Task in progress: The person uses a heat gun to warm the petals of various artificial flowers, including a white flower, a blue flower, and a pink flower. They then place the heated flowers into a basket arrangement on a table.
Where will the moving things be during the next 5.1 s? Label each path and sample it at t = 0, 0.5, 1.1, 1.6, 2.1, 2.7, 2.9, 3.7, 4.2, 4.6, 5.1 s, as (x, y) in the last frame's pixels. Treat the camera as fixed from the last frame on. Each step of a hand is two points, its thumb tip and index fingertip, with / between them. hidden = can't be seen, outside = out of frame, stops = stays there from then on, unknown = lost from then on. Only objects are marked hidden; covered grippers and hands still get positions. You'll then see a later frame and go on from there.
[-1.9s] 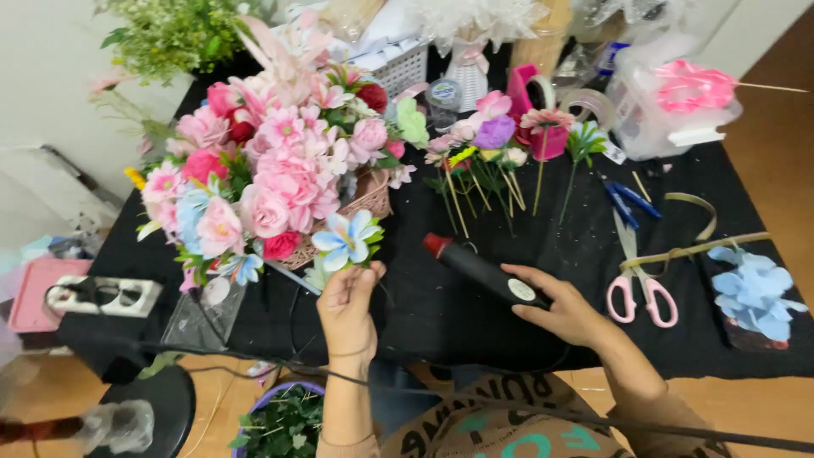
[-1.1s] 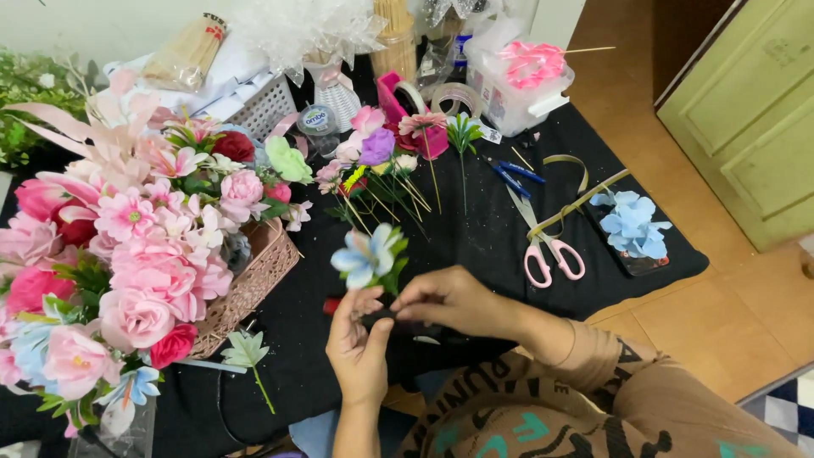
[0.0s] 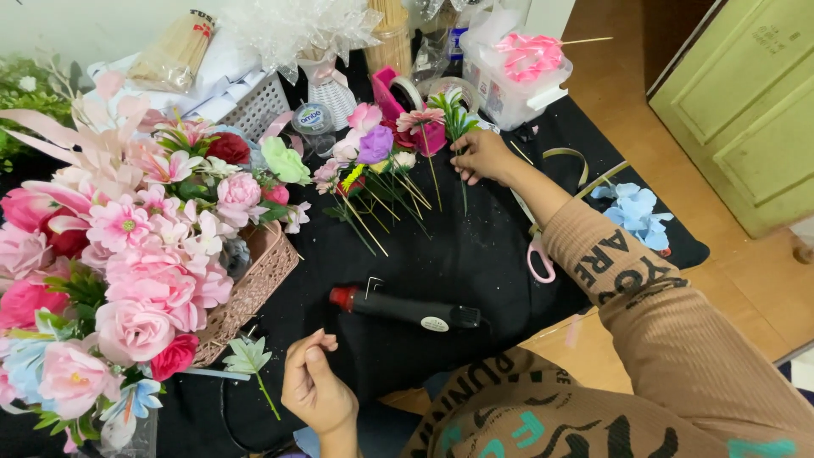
black heat gun with red nozzle: (404, 309) (404, 309) (399, 291) (404, 252) (401, 259) (398, 295) (390, 310) (366, 317) (359, 310) (372, 296) (365, 280)
pale green artificial leaf: (248, 356) (248, 356) (248, 356) (247, 352) (266, 339) (263, 320) (299, 312) (338, 312) (333, 315) (293, 328) (361, 304)
left hand: (311, 349)/(321, 336) (281, 379)/(292, 363) (273, 397)/(270, 388) (277, 388)/(264, 399) (285, 363)/(263, 375) (280, 345)/(277, 341) (297, 343)/(301, 340) (335, 340)/(340, 333) (323, 341)/(321, 333) (286, 361)/(285, 350) (346, 329)/(353, 325)
right hand: (451, 162)/(451, 151) (469, 202)/(461, 189) (450, 304)/(427, 276) (447, 264)/(422, 258) (453, 284)/(422, 272) (459, 309)/(420, 276) (451, 320)/(413, 288) (407, 308)/(367, 300) (397, 295)/(359, 287) (415, 285)/(376, 276) (395, 273)/(360, 263)

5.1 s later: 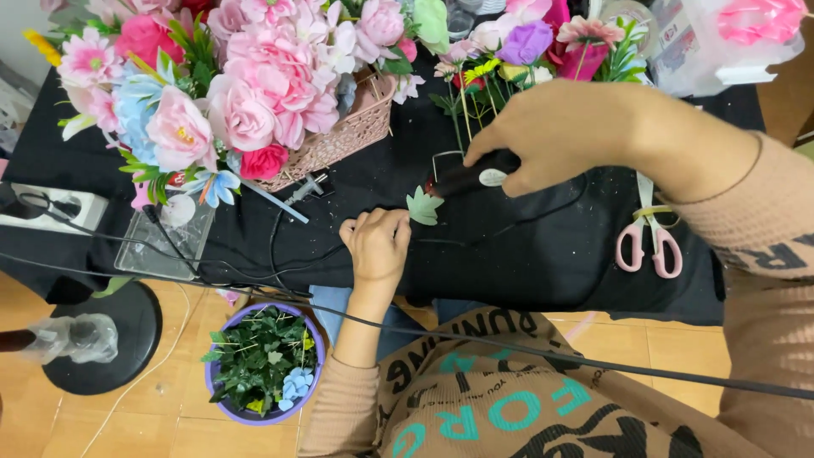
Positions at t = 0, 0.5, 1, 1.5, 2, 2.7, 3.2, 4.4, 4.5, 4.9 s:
black heat gun with red nozzle: (473, 174) (502, 144) (469, 181) (479, 166) (473, 183) (478, 179) (476, 178) (473, 203) stops
pale green artificial leaf: (424, 206) (418, 184) (419, 203) (424, 201) (416, 202) (420, 208) (421, 206) (416, 206) (416, 205) (416, 198)
left hand: (401, 222)/(409, 221) (399, 206)/(404, 197) (402, 214)/(407, 214) (402, 214)/(408, 214) (399, 223)/(405, 208) (397, 223)/(407, 211) (397, 223)/(406, 214) (396, 223)/(403, 210) (395, 223)/(403, 209) (389, 222)/(397, 206)
right hand: (505, 183)/(464, 157) (544, 157)/(502, 130) (508, 182)/(468, 166) (518, 166)/(480, 149) (520, 187)/(471, 169) (524, 182)/(477, 161) (523, 181)/(476, 158) (524, 205)/(477, 183) (528, 204)/(481, 180) (526, 209)/(477, 185)

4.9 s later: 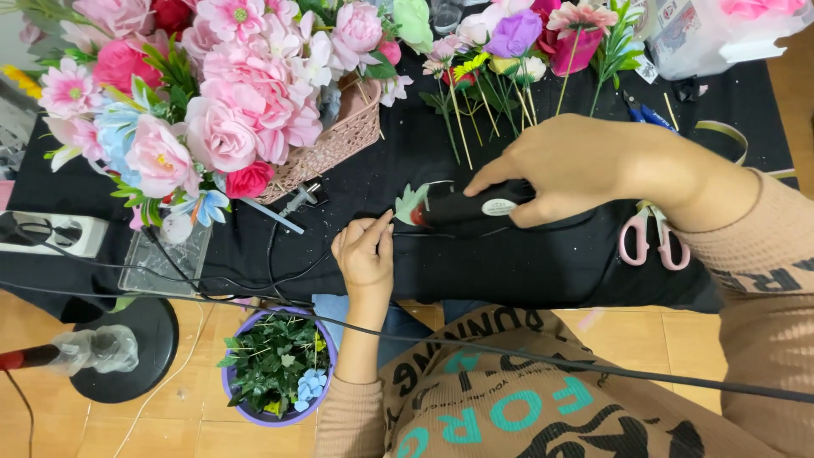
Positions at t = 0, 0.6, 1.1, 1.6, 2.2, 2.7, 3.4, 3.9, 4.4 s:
black heat gun with red nozzle: (471, 206) (533, 198) (589, 175) (580, 181) (581, 171) (523, 189) (506, 196) stops
pale green artificial leaf: (410, 204) (397, 166) (420, 97) (420, 94) (435, 96) (428, 138) (224, 92) outside outside
left hand: (384, 229)/(392, 213) (377, 208)/(375, 185) (430, 134)/(424, 116) (422, 129)/(420, 110) (421, 134)/(426, 116) (421, 198)/(418, 178) (204, 164)/(186, 152) outside outside
right hand: (518, 214)/(467, 190) (570, 240)/(570, 189) (622, 218)/(614, 178) (618, 222)/(608, 182) (608, 222)/(602, 175) (551, 237)/(548, 196) (465, 142)/(440, 109) outside outside

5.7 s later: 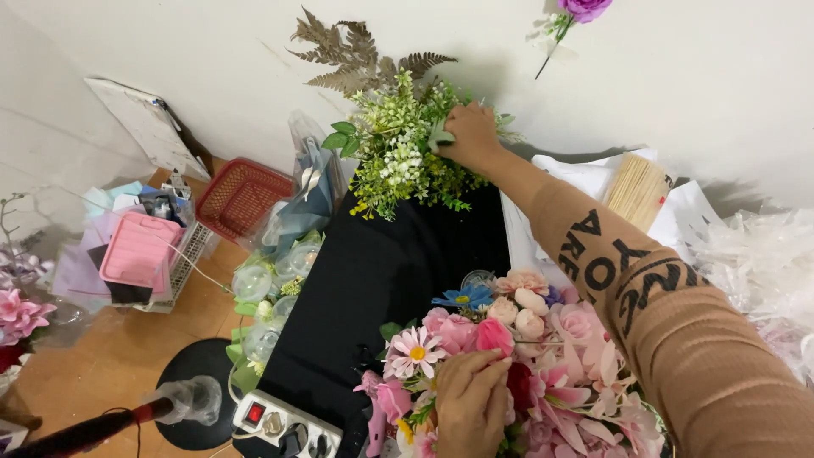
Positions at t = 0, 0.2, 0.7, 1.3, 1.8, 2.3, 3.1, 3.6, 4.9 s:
black heat gun with red nozzle: outside outside outside outside outside outside outside outside (663, 453)
left hand: (502, 373)/(509, 359) (501, 374)/(508, 360) (500, 372)/(504, 358) (500, 372)/(505, 358) (516, 406)/(516, 391) outside outside outside outside
right hand: (431, 152)/(446, 145) (428, 145)/(432, 128) (428, 141)/(426, 135) (463, 137)/(438, 142) (547, 159)/(526, 143) outside outside outside outside

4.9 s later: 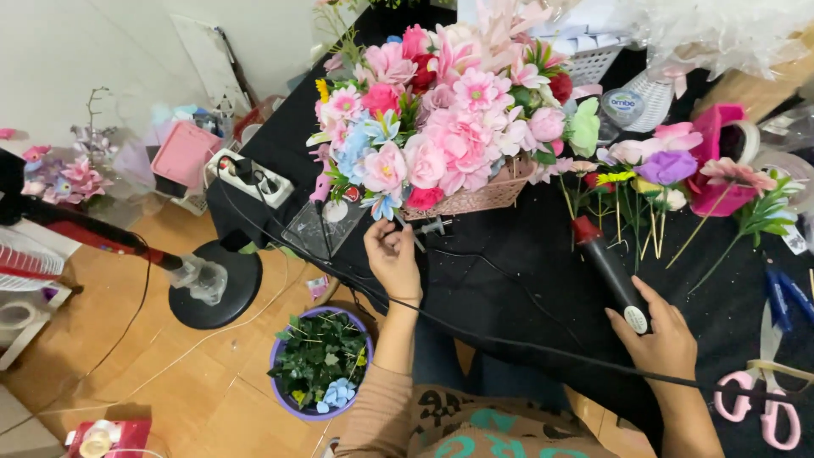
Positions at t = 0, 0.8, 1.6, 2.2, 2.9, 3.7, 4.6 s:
black heat gun with red nozzle: (613, 276) (617, 275) (611, 274) (617, 315) (574, 326) (581, 346) (598, 329)
blue artificial flower with pink streak and leaves: (383, 204) (355, 215) (465, 230) (513, 233) (534, 255) (534, 263) (515, 271)
left hand: (404, 228)/(386, 223) (376, 207)/(351, 210) (469, 251)/(432, 221) (502, 248)/(496, 231) (512, 263)/(515, 248) (501, 262)/(510, 249) (491, 273)/(497, 266)
right hand: (612, 317)/(635, 278) (614, 317)/(638, 280) (613, 312)/(641, 287) (638, 386)/(645, 323) (606, 383)/(610, 326) (625, 402)/(623, 346) (636, 388)/(636, 330)

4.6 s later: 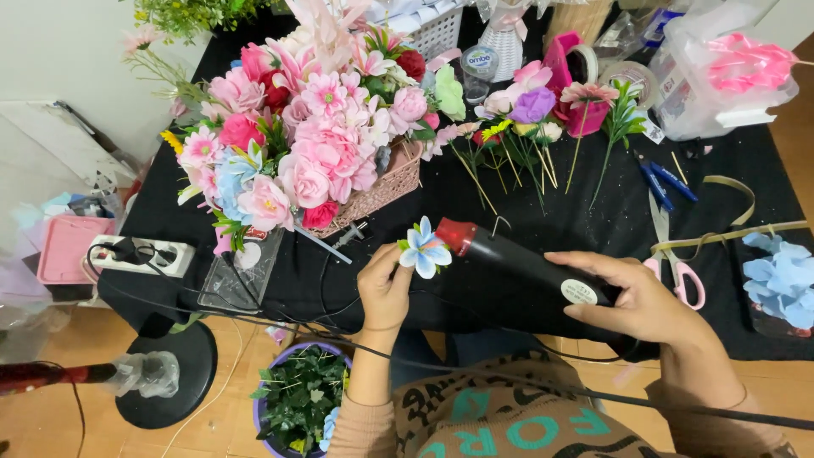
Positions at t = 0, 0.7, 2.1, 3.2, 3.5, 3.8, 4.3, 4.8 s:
black heat gun with red nozzle: (528, 267) (516, 285) (520, 267) (531, 257) (531, 251) (529, 278) (535, 277) (518, 289)
blue artificial flower with pink streak and leaves: (424, 248) (418, 237) (421, 244) (453, 256) (455, 249) (437, 231) (434, 228) (428, 225)
left hand: (411, 256)/(416, 248) (416, 253)/(415, 249) (415, 260)/(408, 244) (437, 271)/(437, 254) (442, 265)/(440, 247) (427, 246)/(416, 227) (430, 243)/(415, 227) (422, 240)/(409, 226)
right hand: (568, 309)/(551, 258) (552, 325)/(536, 278) (556, 313)/(547, 268) (570, 299)/(556, 253) (568, 295)/(560, 248) (568, 317)/(554, 274) (571, 317)/(564, 269) (557, 327)/(544, 283)

